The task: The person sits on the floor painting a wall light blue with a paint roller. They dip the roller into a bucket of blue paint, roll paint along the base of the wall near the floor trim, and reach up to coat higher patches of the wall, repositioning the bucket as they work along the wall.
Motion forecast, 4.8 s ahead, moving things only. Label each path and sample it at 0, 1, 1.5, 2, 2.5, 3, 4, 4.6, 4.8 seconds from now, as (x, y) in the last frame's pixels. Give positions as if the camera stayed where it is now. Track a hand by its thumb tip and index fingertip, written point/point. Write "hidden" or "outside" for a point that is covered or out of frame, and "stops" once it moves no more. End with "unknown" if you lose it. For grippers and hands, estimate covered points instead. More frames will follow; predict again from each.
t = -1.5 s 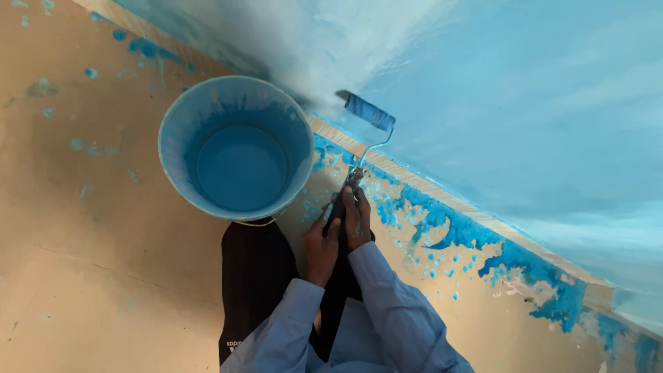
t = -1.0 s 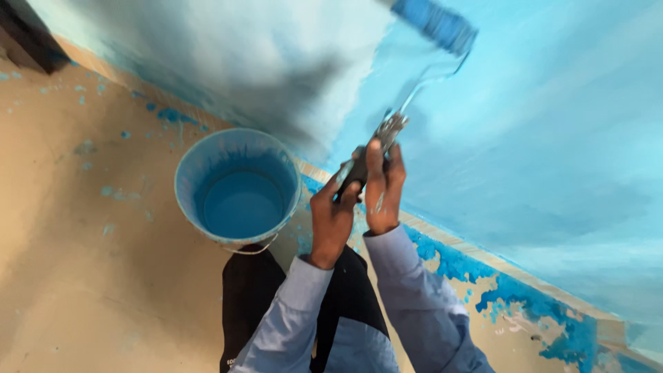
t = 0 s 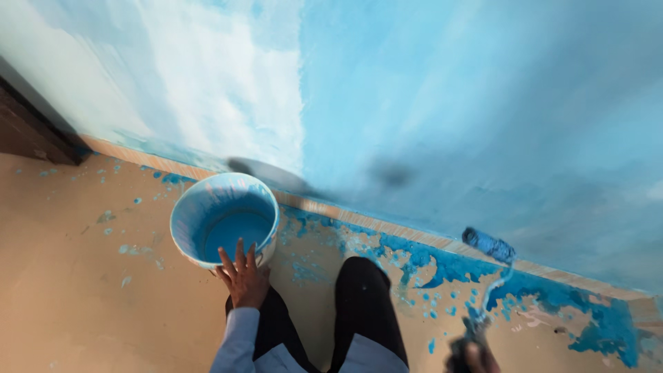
small blue paint roller with black handle: (487, 293) (425, 308) (421, 304) (416, 296) (391, 232) (441, 285) (297, 263) (290, 268) (288, 264)
white bucket of blue paint: (225, 221) (244, 215) (246, 214) (251, 212) (251, 213) (246, 216) (256, 253) (268, 260) (272, 260)
left hand: (270, 269)/(253, 241) (265, 253)/(256, 246) (269, 254)/(261, 244) (283, 258)/(272, 234) (289, 263)/(278, 237) (280, 272)/(271, 242) (251, 307)/(215, 297) (274, 324)/(241, 311) (278, 325)/(244, 305)
right hand: (456, 332)/(462, 322) (403, 359)/(411, 353) (402, 356)/(410, 347) (404, 355)/(409, 342) (397, 285)/(402, 297) (439, 342)/(436, 328) (322, 304)/(326, 282) (295, 288)/(301, 278) (288, 285)/(294, 275)

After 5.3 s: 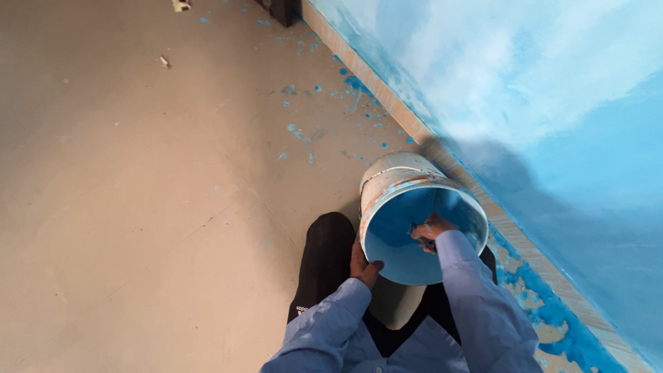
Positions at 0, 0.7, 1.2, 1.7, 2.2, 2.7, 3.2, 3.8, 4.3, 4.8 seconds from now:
small blue paint roller with black handle: (416, 231) (410, 207) (390, 172) (421, 95) (339, 164) (348, 153) (330, 151) (342, 146) (328, 159) (330, 149)
white bucket of blue paint: (420, 221) (398, 201) (356, 156) (321, 145) (300, 141) stops
left hand: (382, 262)/(362, 224) (370, 238)/(347, 210) (341, 196)/(316, 178) (306, 182)/(289, 170) (285, 182)/(266, 167) (283, 169)/(260, 171) (346, 259)/(317, 226) (350, 253)/(322, 223) (351, 246)/(322, 218) (348, 243)/(324, 218)
right hand: (406, 237)/(413, 237) (416, 244)/(426, 234) (419, 227)/(424, 198) (452, 169)/(466, 138) (366, 210)/(366, 183) (367, 206)/(371, 182) (349, 199)/(343, 193) (362, 198)/(352, 202) (350, 195)/(343, 206) (347, 188)/(340, 203)

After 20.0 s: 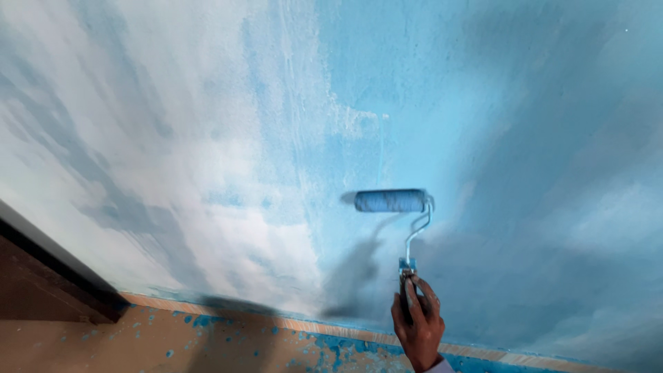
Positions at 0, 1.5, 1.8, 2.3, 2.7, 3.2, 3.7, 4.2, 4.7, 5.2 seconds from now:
small blue paint roller with black handle: (408, 247) (346, 195) (341, 128) outside (316, 185) (312, 159) (324, 277) (304, 207) (280, 169) (301, 265)
left hand: (368, 325)/(371, 303) (331, 267)/(342, 255) (326, 223)/(340, 219) (291, 107)/(315, 123) (308, 256)/(320, 249) (301, 248)/(317, 238) (315, 328)/(322, 323) (292, 279)/(311, 268) (266, 248)/(285, 243) (289, 322)/(303, 321)
right hand: (398, 301)/(409, 282) (332, 251)/(338, 225) (323, 196)/(334, 160) (285, 58)/(302, 2) (305, 242)/(314, 213) (301, 231)/(307, 205) (314, 319)/(320, 300) (294, 263)/(301, 239) (267, 231)/(272, 211) (291, 313)/(295, 299)

